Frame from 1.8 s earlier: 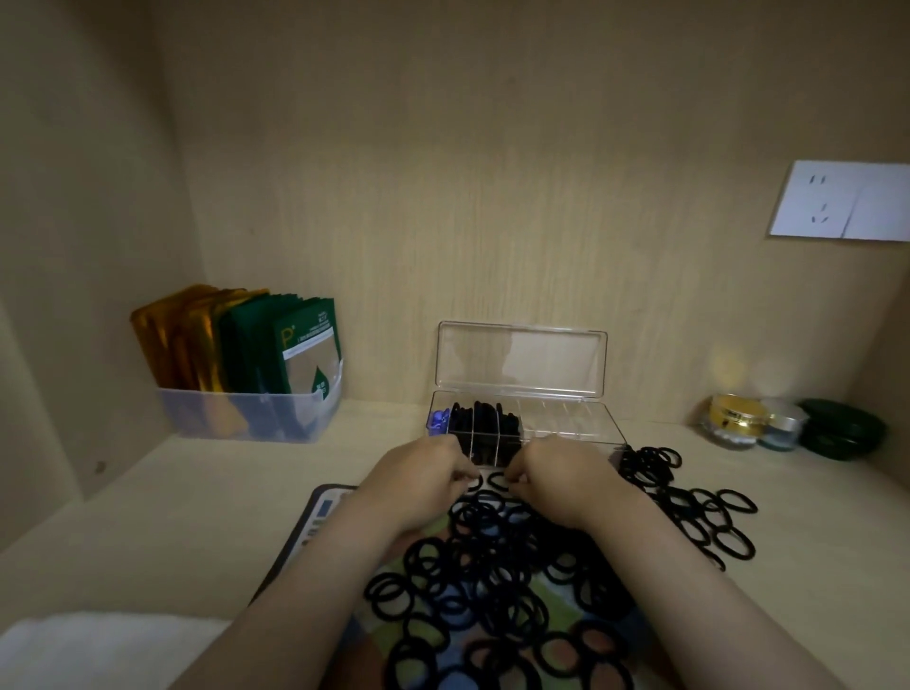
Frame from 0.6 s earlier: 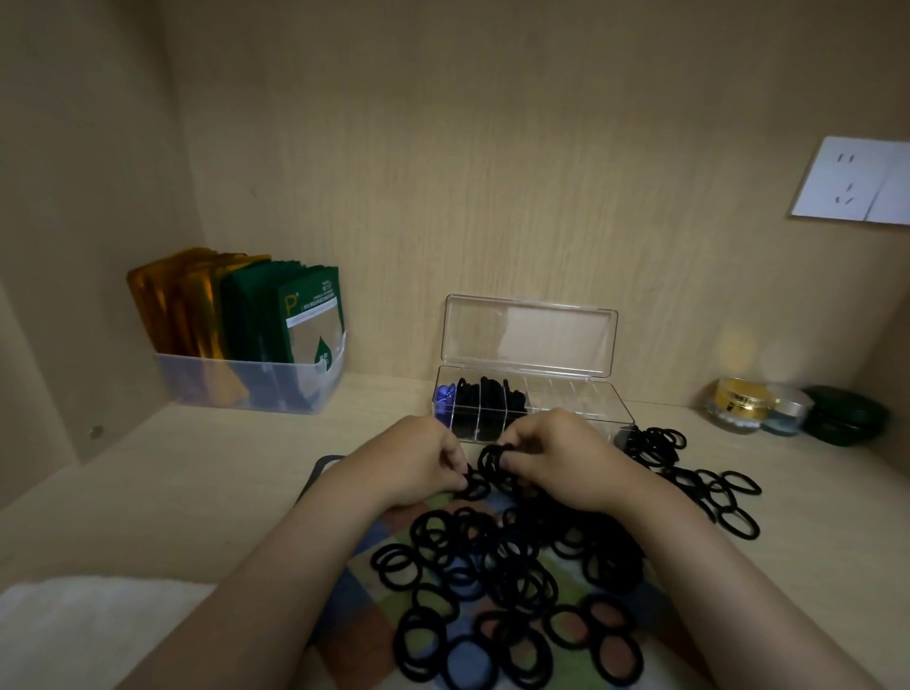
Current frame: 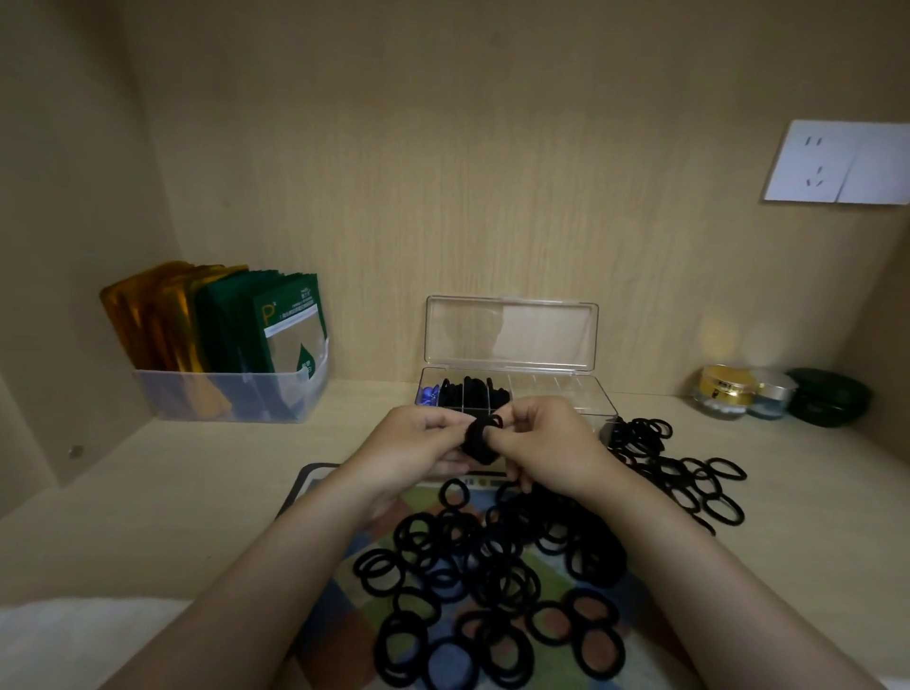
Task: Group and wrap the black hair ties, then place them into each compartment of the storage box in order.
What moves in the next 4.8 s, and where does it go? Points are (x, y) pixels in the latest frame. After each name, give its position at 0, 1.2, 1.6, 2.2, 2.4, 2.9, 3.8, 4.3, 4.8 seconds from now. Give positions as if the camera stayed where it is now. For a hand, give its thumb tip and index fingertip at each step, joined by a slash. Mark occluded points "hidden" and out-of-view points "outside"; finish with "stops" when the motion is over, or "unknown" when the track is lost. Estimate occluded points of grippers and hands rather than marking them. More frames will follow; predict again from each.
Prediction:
bundle of black hair ties: (482, 440) (424, 434) (425, 433) (460, 436) (464, 440) (432, 432) (471, 439) (479, 428) (518, 404)
left hand: (479, 425)/(487, 429) (433, 426)/(435, 417) (435, 426)/(444, 416) (454, 412)/(473, 420) (472, 433)/(482, 421) (435, 430)/(444, 420) (467, 435)/(481, 418) (473, 423)/(481, 403) (509, 383)/(531, 384)
right hand: (479, 433)/(484, 441) (431, 484)/(420, 489) (409, 522)/(399, 512) (469, 422)/(471, 426) (470, 425)/(472, 427) (447, 523)/(435, 500) (480, 426)/(482, 429) (483, 418)/(493, 397) (511, 400)/(509, 412)

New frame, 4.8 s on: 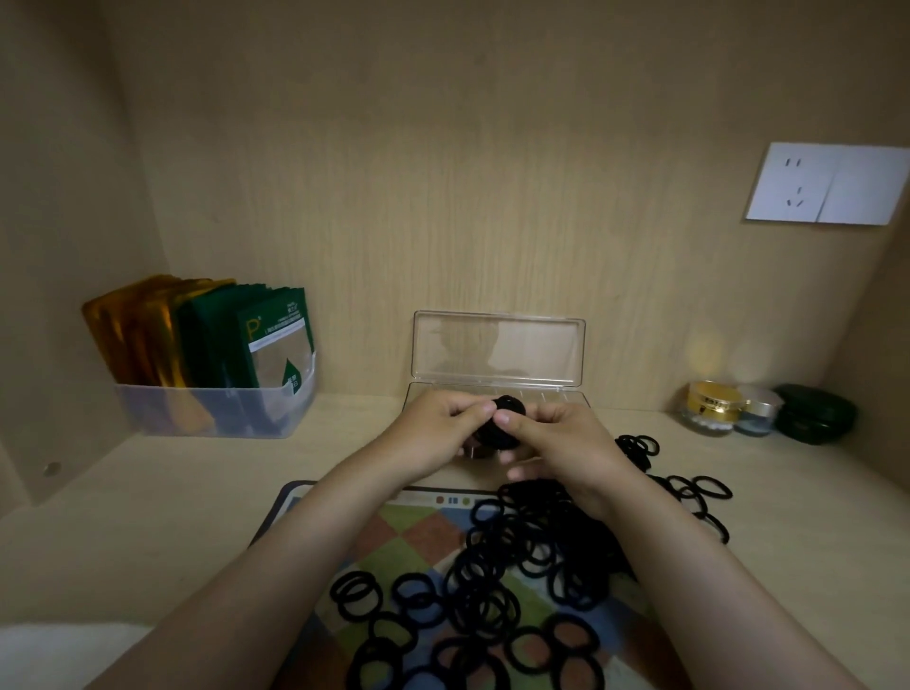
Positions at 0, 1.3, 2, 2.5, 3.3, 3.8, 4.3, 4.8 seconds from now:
bundle of black hair ties: hidden hidden hidden hidden (408, 601) (423, 600) (456, 651) (462, 585)
small bunch of black hair ties: (355, 593) (355, 593) (355, 593) (355, 593) (353, 600) (363, 618) (378, 626) (374, 607)
left hand: (493, 400)/(515, 401) (489, 415)/(502, 399) (497, 421)/(502, 390) (489, 416)/(492, 402) (363, 598)/(374, 588) (377, 612)/(396, 607) (387, 608)/(400, 630) (375, 588)/(395, 599)
right hand: (494, 418)/(493, 429) (513, 420)/(508, 427) (527, 416)/(501, 424) (520, 411)/(489, 410) (402, 582)/(394, 584) (422, 601)/(399, 596) (470, 660)/(420, 637) (471, 569)/(441, 570)

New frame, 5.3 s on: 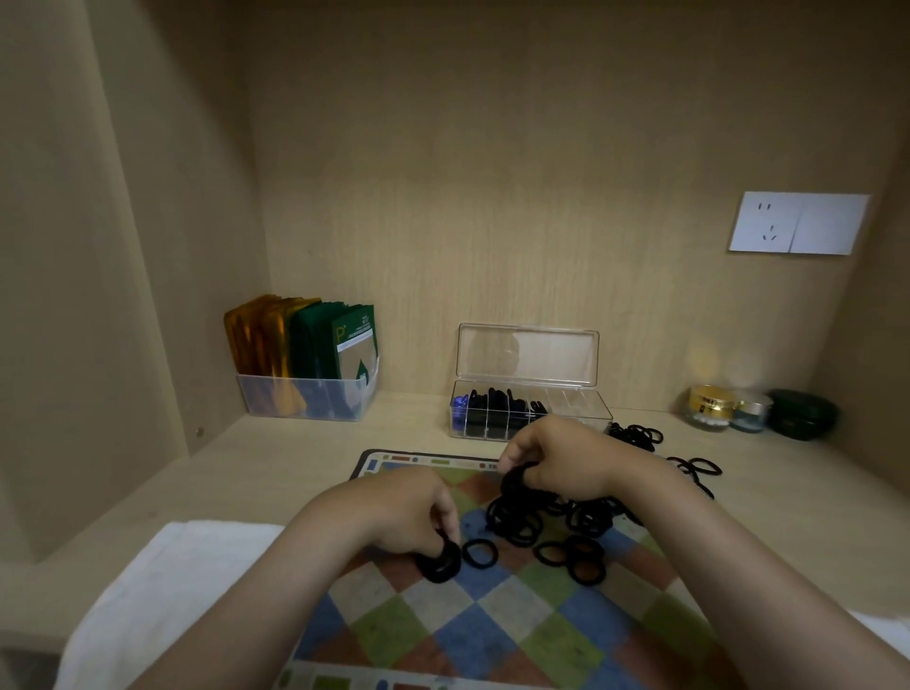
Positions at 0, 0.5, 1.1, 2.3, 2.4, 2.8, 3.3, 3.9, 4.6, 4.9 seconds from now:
bundle of black hair ties: (519, 487) (512, 503) (506, 478) (527, 437) (526, 438) (527, 440) (533, 427) (545, 418) (554, 382) (542, 380)
small bunch of black hair ties: (439, 558) (463, 545) (450, 479) hidden hidden hidden hidden hidden hidden hidden
left hand: (444, 540)/(462, 542) (468, 536)/(482, 535) (453, 464)/(469, 473) (526, 432)/(540, 424) (528, 433)/(541, 424) (527, 431)/(544, 425) (527, 412)/(535, 407) (540, 396)/(546, 406) (537, 370)/(547, 367) (502, 379)/(522, 371)
right hand: (525, 473)/(498, 474) (522, 490)/(504, 492) (509, 477)/(497, 479) (526, 436)/(521, 423) (526, 441)/(521, 424) (525, 441)/(525, 426) (530, 422)/(525, 423) (541, 417)/(544, 421) (547, 374)/(549, 385) (535, 373)/(547, 381)

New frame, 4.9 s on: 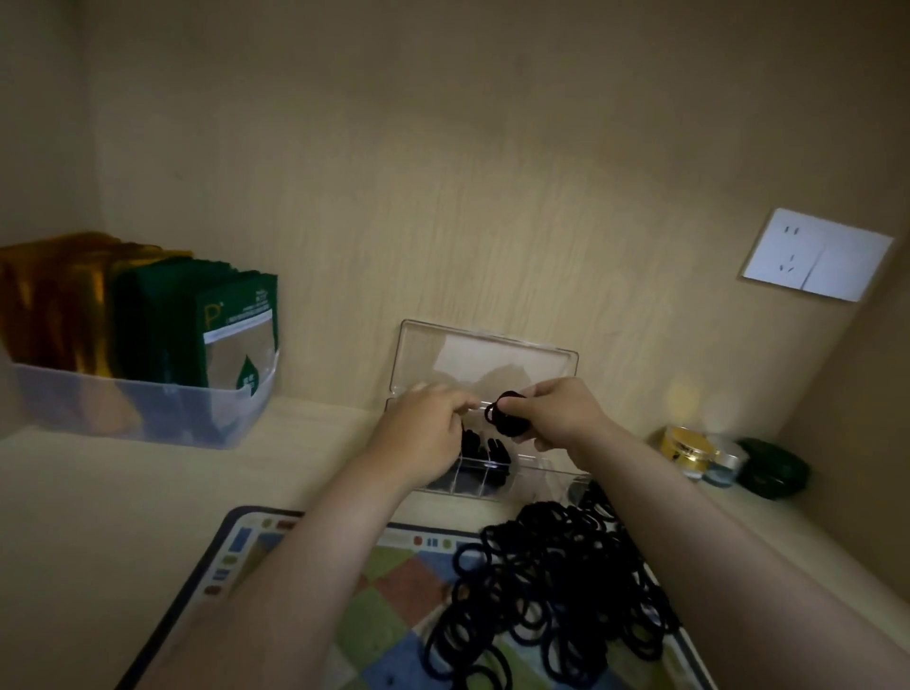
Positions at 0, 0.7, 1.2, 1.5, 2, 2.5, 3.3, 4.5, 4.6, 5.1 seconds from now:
bundle of black hair ties: (509, 414) (499, 433) (493, 449) (493, 449) (498, 443) stops
bundle of black hair ties: hidden hidden hidden hidden hidden (524, 527) (509, 505) (472, 536) (481, 538) (495, 564)
left hand: (456, 408)/(484, 398) (484, 430)/(491, 410) (484, 434)/(494, 410) (484, 434)/(495, 410) (498, 427)/(506, 415) (507, 507)/(511, 509) (505, 490)/(507, 479) (478, 519)/(486, 526) (484, 523)/(495, 528) (494, 554)/(500, 551)
right hand: (500, 403)/(513, 413) (492, 432)/(504, 441) (497, 443)/(489, 454) (507, 437)/(495, 449) (535, 435)/(508, 431) (547, 516)/(497, 496) (516, 499)/(506, 486) (531, 575)/(505, 564) (530, 584)/(517, 571) (541, 516)/(534, 516)

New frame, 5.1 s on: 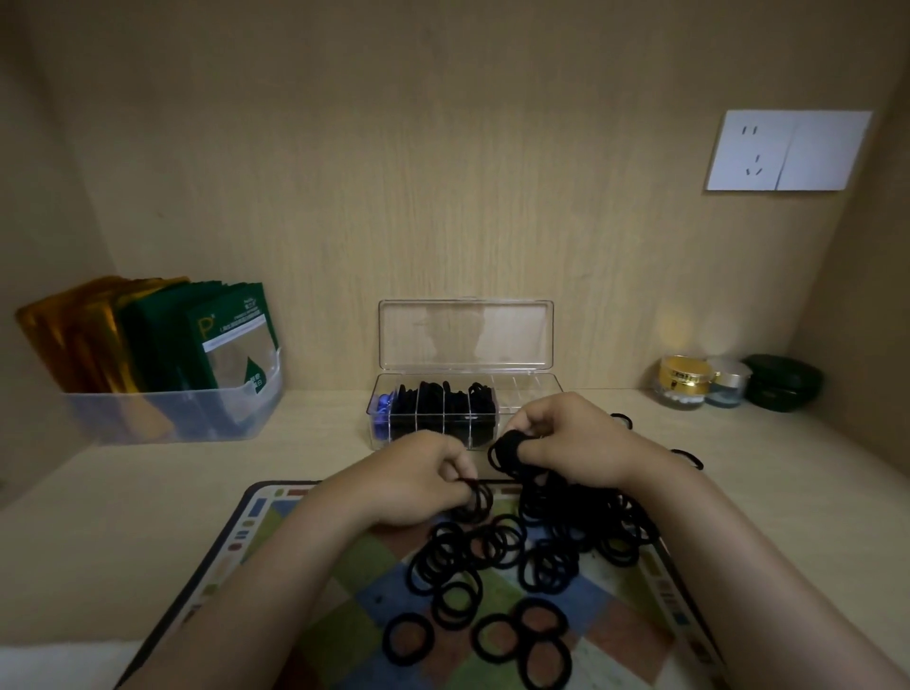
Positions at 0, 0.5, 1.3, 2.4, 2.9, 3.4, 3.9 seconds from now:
bundle of black hair ties: (471, 499) (481, 461) (477, 437) (510, 389) (510, 408) (506, 427) (510, 426)
left hand: (475, 492)/(480, 489) (482, 453)/(492, 455) (470, 435)/(482, 418) (462, 425)/(469, 382) (463, 431)/(470, 386) (464, 433)/(471, 388) (462, 496)/(456, 504)
right hand: (513, 453)/(506, 454) (475, 456)/(475, 455) (479, 429)/(483, 414) (504, 385)/(518, 396) (504, 403)/(511, 394) (512, 404)/(499, 403) (468, 497)/(462, 500)

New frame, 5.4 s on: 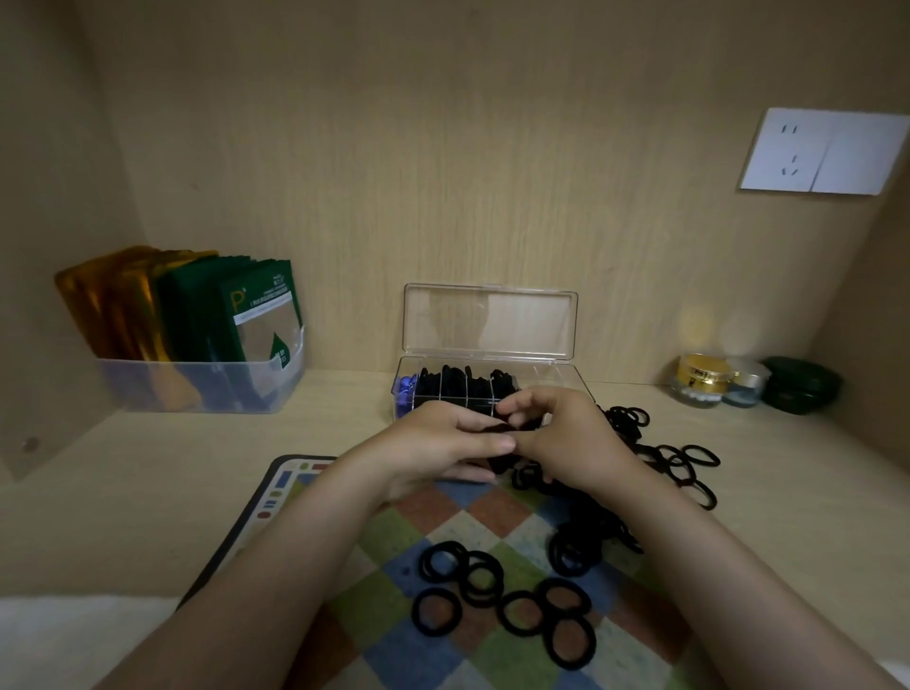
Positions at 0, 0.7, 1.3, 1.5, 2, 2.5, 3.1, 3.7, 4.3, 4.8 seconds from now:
bundle of black hair ties: (505, 444) (491, 530) (480, 568) (483, 572) (498, 459) (507, 439) (530, 423) (515, 440) (514, 425) (554, 401)
small bunch of black hair ties: (442, 562) (442, 562) (412, 578) (418, 602) (441, 465) (466, 455) (493, 445) hidden hidden hidden
left hand: (512, 439)/(519, 431) (452, 515)/(468, 507) (424, 564)/(436, 556) (430, 593)/(442, 581) (444, 453)/(453, 452) (492, 440)/(516, 446) (494, 442)/(505, 428) (514, 416)/(522, 411) (502, 414)/(509, 393) (539, 380)/(559, 380)
right hand: (500, 436)/(497, 413) (488, 527)/(472, 528) (481, 560)/(448, 538) (479, 562)/(456, 558) (498, 457)/(488, 460) (507, 434)/(502, 433) (529, 422)/(523, 423) (514, 437)/(513, 433) (514, 420)/(507, 399) (542, 391)/(539, 402)

